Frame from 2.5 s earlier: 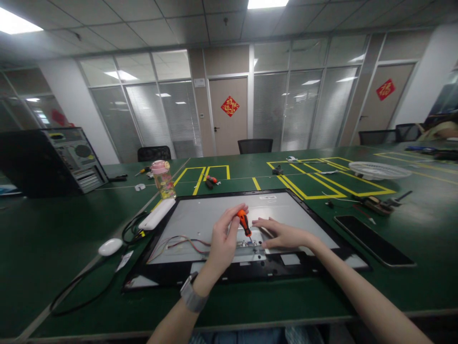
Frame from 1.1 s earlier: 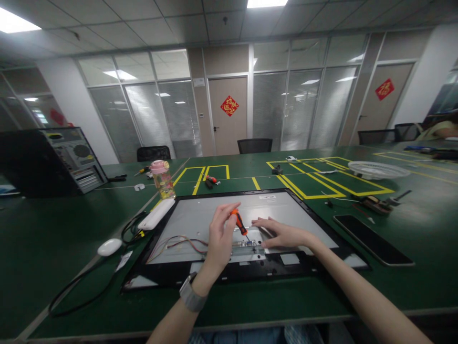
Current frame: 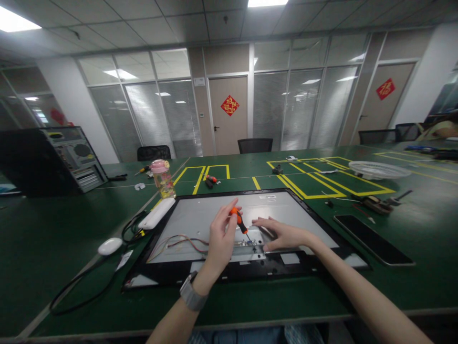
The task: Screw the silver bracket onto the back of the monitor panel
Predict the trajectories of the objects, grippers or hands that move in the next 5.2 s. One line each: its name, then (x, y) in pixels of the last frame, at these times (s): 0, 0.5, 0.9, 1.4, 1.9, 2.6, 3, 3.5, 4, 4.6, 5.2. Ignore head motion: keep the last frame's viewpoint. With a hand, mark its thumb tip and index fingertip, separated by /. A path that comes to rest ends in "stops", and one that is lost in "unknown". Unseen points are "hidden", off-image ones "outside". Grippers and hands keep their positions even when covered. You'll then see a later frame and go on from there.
left hand: (236, 214)/(239, 200) (238, 215)/(240, 202) (238, 216)/(240, 203) (232, 214)/(237, 201) (234, 215)/(240, 202) (243, 220)/(242, 214) (237, 219)/(245, 211) (236, 215)/(244, 207) (241, 216)/(233, 214) (239, 216)/(242, 210) (235, 212)/(239, 205)

